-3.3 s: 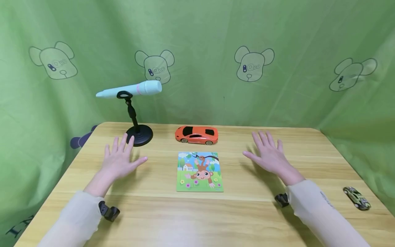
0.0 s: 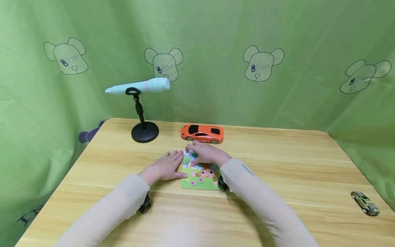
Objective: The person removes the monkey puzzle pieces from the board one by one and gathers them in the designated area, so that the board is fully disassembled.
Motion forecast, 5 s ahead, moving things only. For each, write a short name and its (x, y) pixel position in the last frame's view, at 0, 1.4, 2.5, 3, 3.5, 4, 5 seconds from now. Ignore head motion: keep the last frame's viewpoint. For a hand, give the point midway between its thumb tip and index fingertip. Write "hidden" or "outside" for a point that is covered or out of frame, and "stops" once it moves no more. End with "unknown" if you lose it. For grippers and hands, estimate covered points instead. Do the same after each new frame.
puzzle piece with cloud and treetop: (191, 156) (227, 153) (242, 157) stops
right hand: (197, 158) (238, 147) (252, 152) (241, 147) (215, 155) (208, 158) (207, 159)

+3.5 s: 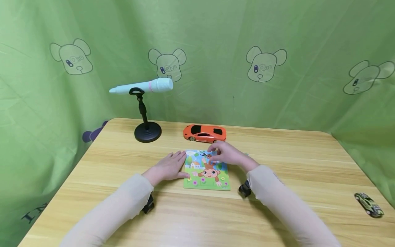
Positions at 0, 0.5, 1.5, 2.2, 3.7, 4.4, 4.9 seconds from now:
puzzle piece with branch and monkey tail: (205, 156) (205, 156) (205, 156) (205, 156) (232, 148) (268, 159) (269, 159)
right hand: (218, 155) (210, 158) (210, 159) (210, 158) (242, 143) (277, 153) (277, 153)

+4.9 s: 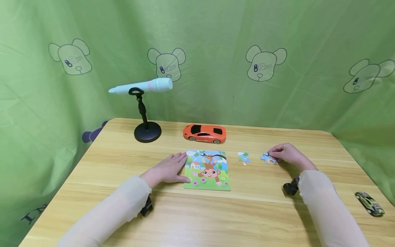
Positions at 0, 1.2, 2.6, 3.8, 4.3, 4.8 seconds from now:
puzzle piece with branch and sky: (219, 157) (219, 157) (219, 158) (218, 156) (235, 150) (277, 151)
right hand: (277, 153) (229, 155) (223, 162) (222, 156) (246, 145) (289, 147)

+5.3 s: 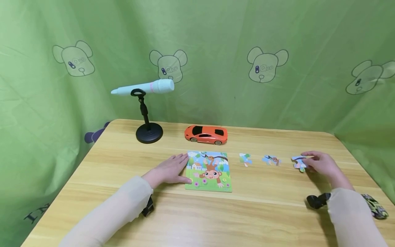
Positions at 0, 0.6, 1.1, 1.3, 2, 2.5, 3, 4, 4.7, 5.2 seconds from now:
right hand: (309, 156) (312, 159) (308, 151) (297, 143) (237, 146) (216, 161) (208, 168) (208, 166) (209, 163) (214, 159)

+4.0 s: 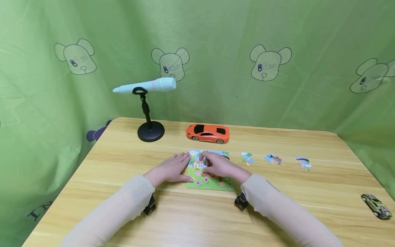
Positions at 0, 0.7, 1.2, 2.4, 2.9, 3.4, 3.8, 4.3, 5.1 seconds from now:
puzzle piece with house: (197, 165) (198, 164) (201, 163) (253, 183) stops
right hand: (210, 165) (211, 162) (216, 158) (265, 176) (264, 175) (247, 167) (228, 167) (220, 164) (219, 165)

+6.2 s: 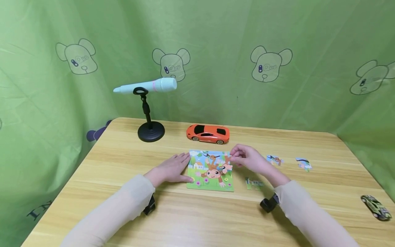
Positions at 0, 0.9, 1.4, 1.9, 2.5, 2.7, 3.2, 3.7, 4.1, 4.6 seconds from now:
puzzle piece with monkey face: (226, 165) (275, 178) (285, 184) (285, 185) (284, 181) stops
right hand: (239, 157) (287, 172) (294, 177) (292, 176) (262, 165) (250, 165) (234, 169) stops

